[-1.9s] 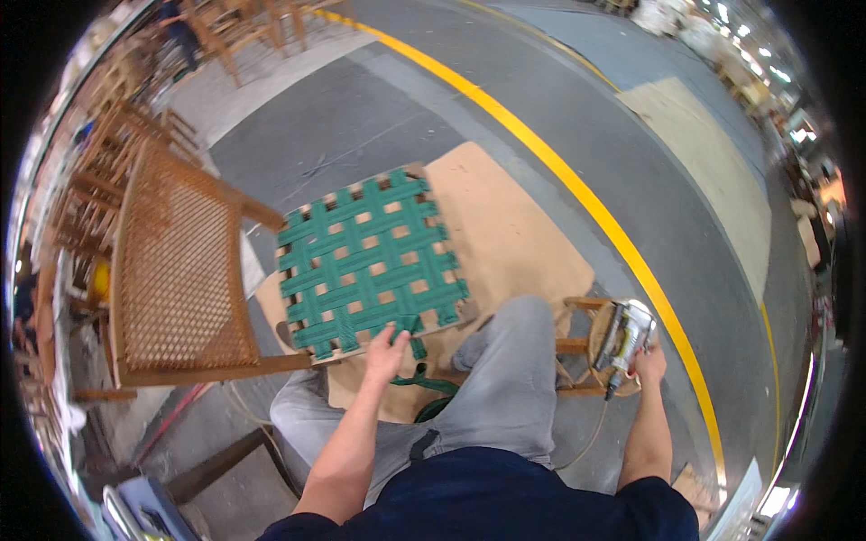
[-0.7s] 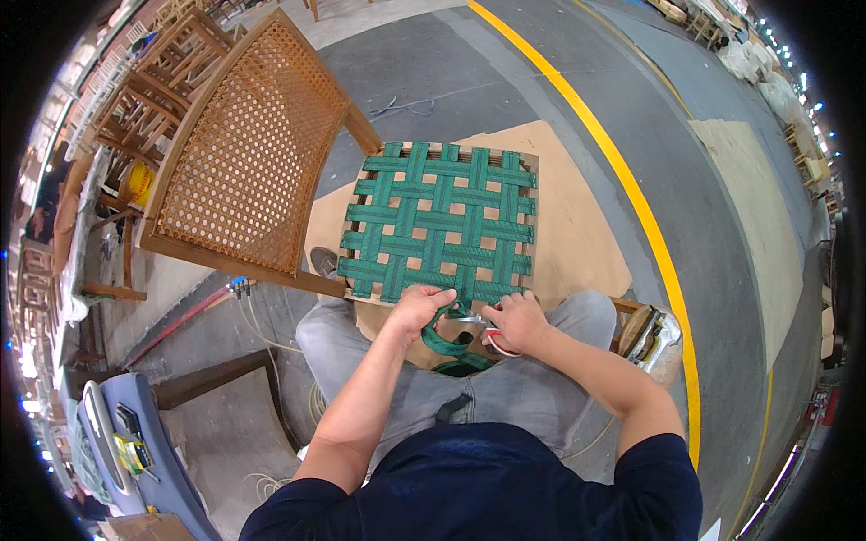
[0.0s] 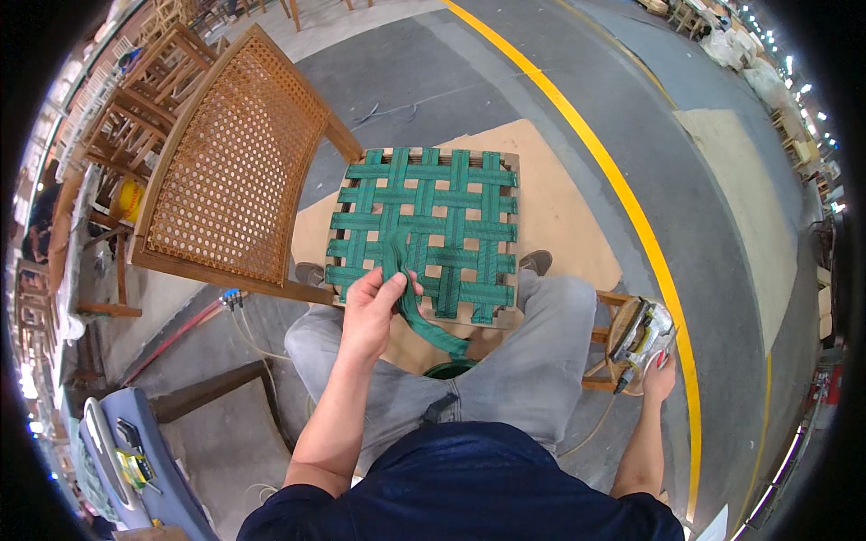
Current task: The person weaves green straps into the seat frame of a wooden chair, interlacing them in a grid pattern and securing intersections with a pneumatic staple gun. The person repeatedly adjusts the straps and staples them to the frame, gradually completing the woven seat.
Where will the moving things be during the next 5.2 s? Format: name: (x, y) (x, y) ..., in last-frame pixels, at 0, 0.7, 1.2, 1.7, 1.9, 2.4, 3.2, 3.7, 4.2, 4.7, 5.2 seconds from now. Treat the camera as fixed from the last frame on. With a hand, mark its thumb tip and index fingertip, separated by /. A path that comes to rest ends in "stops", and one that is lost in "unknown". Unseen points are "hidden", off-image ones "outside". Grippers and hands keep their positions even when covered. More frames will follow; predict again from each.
long green webbing strap: (409, 304) (381, 278) (513, 222) (515, 263) (441, 264) (484, 270) (434, 339) (483, 317) (458, 275) (438, 267) (419, 244)
left hand: (397, 273)/(408, 273) (369, 246)/(383, 237) (457, 332)/(432, 308) (408, 301)/(417, 291) (424, 287)/(440, 282) (456, 359)/(453, 336) (414, 308)/(432, 307) (476, 280)/(482, 277) (417, 232)/(414, 233) (430, 244)/(422, 242) (410, 229)/(406, 240)
right hand: (654, 351)/(668, 349) (539, 300)/(550, 265) (509, 193)/(485, 202) (680, 199)/(660, 202) (573, 271)/(535, 286) (498, 203)/(470, 220) (480, 276)/(501, 268) (492, 300)/(508, 291) (490, 306)/(489, 302) (433, 249)/(424, 263) (444, 220)/(420, 232)

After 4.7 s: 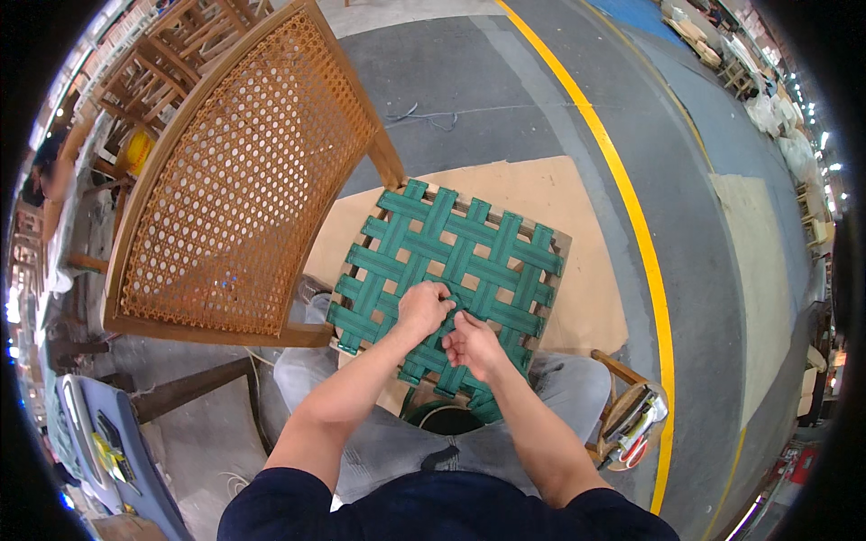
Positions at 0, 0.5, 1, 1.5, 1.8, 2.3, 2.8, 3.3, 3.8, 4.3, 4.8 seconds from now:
long green webbing strap: (457, 325) (442, 294) (429, 257) (421, 271) (419, 271) (449, 280) (430, 241) (432, 247) (422, 257) (431, 253) (434, 246)
silver pneumatic staple gun: (637, 421) (637, 421) (637, 421) (637, 421) (637, 421) (637, 421) (637, 421) (637, 421) (633, 420) (638, 416) (478, 195)
left hand: (454, 299)/(446, 292) (434, 275)/(428, 286) (417, 235)/(417, 253) (411, 269)/(414, 272) (409, 270)/(412, 272) (422, 280)/(445, 280) (402, 210)/(397, 197) (412, 216)/(405, 199) (403, 215)/(396, 195) (411, 222)/(401, 199) (415, 221)/(406, 198)
right hand: (458, 311)/(444, 319) (474, 274)/(447, 285) (463, 300)/(463, 271) (432, 267)/(434, 259) (430, 270)/(428, 260) (430, 242)/(431, 238) (408, 194)/(411, 194) (491, 192)/(490, 192) (639, 414)/(644, 420) (641, 420)/(658, 407) (485, 185)/(496, 183)

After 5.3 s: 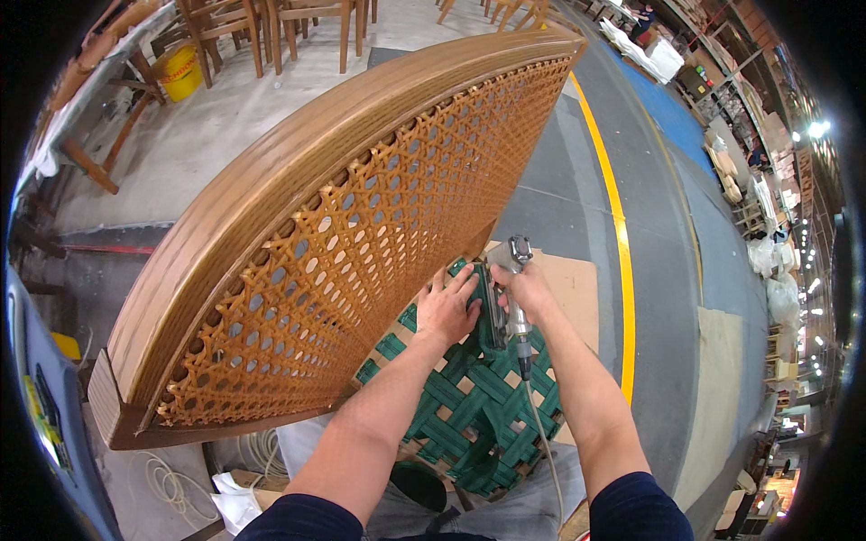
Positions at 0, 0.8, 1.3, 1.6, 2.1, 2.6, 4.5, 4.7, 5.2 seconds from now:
long green webbing strap: (474, 345) (470, 338) (477, 344) (482, 331) (477, 343) (499, 385) stops
silver pneumatic staple gun: (506, 291) (494, 289) (507, 296) (529, 302) (506, 294) (511, 317) (592, 460) (565, 449) (579, 470)
left hand: (478, 303)/(476, 273) (471, 301)/(470, 298) (472, 301)/(472, 297) (467, 297)/(467, 294) (468, 302)/(468, 297) (452, 297)/(458, 302) unknown
right hand: (491, 267)/(495, 271) (479, 271)/(483, 273) (489, 274)/(496, 277) (515, 279)/(517, 283) (486, 269)/(491, 272) (511, 283)/(504, 289) (608, 378)/(575, 360) (607, 393)/(573, 377) (618, 427)/(578, 413)

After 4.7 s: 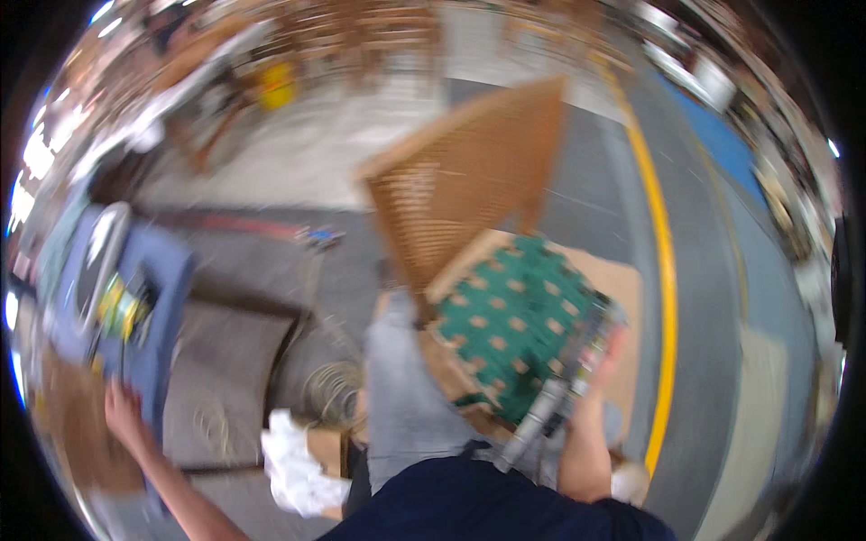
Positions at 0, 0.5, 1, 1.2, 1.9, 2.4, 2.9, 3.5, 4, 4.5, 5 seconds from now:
silver pneumatic staple gun: (585, 354) (583, 361) (599, 372) (599, 372) (590, 367) (615, 373) (568, 324) (389, 315) (387, 309) (397, 311) (458, 325)
strip of metal staples: (122, 368) (554, 372) (615, 374) (618, 373) (610, 364) hidden hidden hidden hidden hidden hidden
left hand: (104, 376)/(113, 378) (526, 370)/(529, 373) (590, 395)/(598, 376) (594, 395)/(602, 372) (597, 394)/(607, 357) (614, 398)/(622, 342) (539, 356)/(518, 298) (383, 339)/(363, 303) (368, 335)/(356, 302) (386, 339)/(353, 303) (473, 369)/(445, 324)
right hand: (619, 327)/(593, 314) (629, 352)/(594, 330) (628, 362)/(607, 333) (626, 362)/(605, 333) (624, 358)/(590, 333) (646, 362)/(609, 343) (595, 295)/(549, 296) (369, 277)/(371, 305) (373, 272)/(369, 291) (412, 264)/(380, 290) (497, 312)/(444, 314)

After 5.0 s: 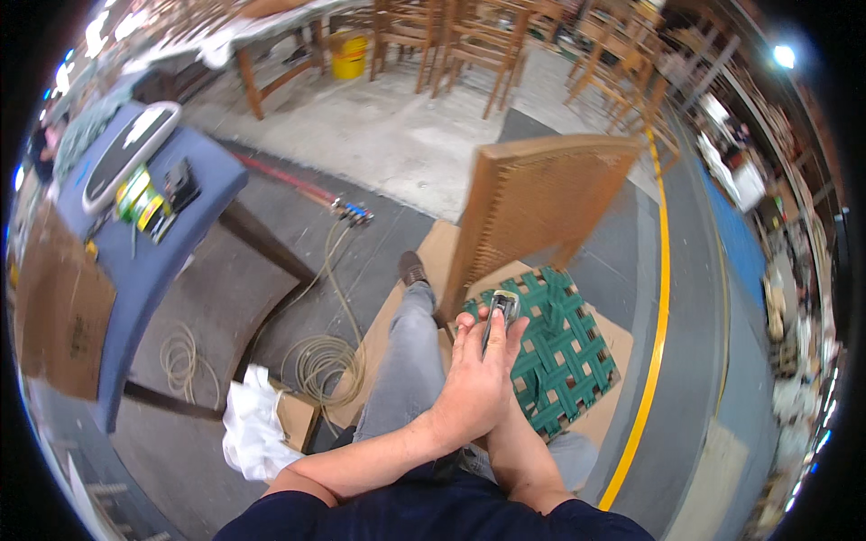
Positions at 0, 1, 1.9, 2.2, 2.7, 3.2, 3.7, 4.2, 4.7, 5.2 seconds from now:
wooden chair with cane back and green woven seat: (530, 325) (530, 325) (530, 325) (530, 325) (530, 325) (528, 329) (534, 324) (567, 303) (567, 303) (560, 293)
long green webbing strap: (545, 331) (545, 331) (545, 331) (545, 331) (545, 331) (545, 331) (545, 331) (545, 331) (524, 378) (537, 348)
silver pneumatic staple gun: (499, 322) (553, 360) (561, 383) (591, 411) (639, 379) (608, 529) (585, 532) stops
left hand: (506, 364)/(494, 315) (535, 420)/(522, 362) (547, 404)/(538, 384) (552, 416)/(549, 404) (534, 390)/(513, 390) (484, 370)/(459, 382) (492, 369)/(485, 378) (524, 337)/(517, 314) (495, 416)/(491, 423) (498, 353)/(505, 361)
right hand: (532, 323)/(487, 310) (577, 341)/(540, 318) (571, 383)/(540, 369) (602, 411)/(584, 405) (644, 374)/(637, 379) (628, 519)/(613, 522) (596, 537)/(597, 540) (577, 425)/(579, 420) (532, 378)/(515, 376) (529, 359)/(518, 364)

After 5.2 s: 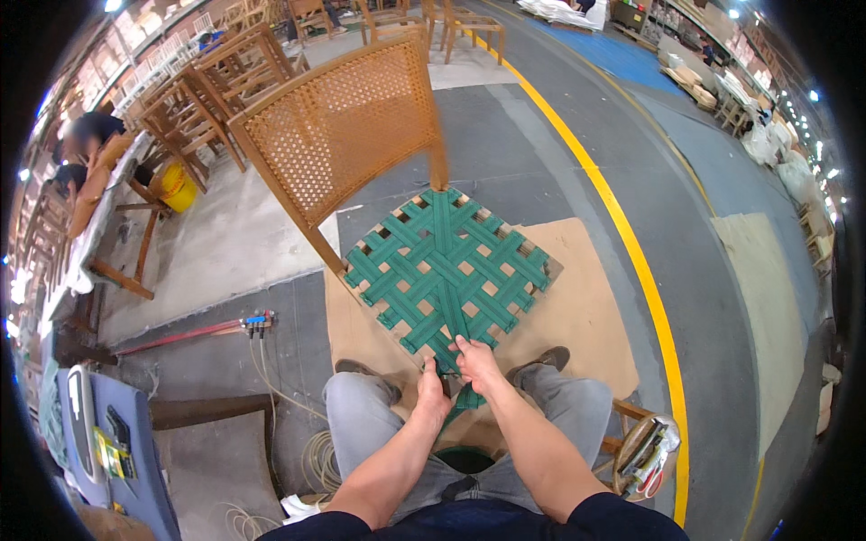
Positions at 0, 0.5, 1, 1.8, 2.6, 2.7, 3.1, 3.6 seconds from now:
long green webbing strap: (453, 322) (462, 309) (491, 317) (474, 319) (512, 341) (487, 330) (488, 334) (462, 311)
silver pneumatic staple gun: (651, 452) (651, 452) (651, 452) (651, 452) (651, 452) (651, 452) (642, 453) (661, 417)
left hand: (428, 350)/(446, 350) (419, 303)/(418, 321) (424, 308)/(425, 330) (425, 308)/(423, 327) (476, 374)/(448, 381) (471, 371)/(443, 381) (473, 371)/(447, 382) (485, 377)/(473, 372)
right hand: (459, 335)/(452, 347) (472, 326)/(470, 341) (491, 398)/(487, 418) (484, 393)/(485, 404) (486, 386)/(485, 381) (550, 390)/(551, 381) (638, 459)/(644, 470) (660, 408)/(663, 406)

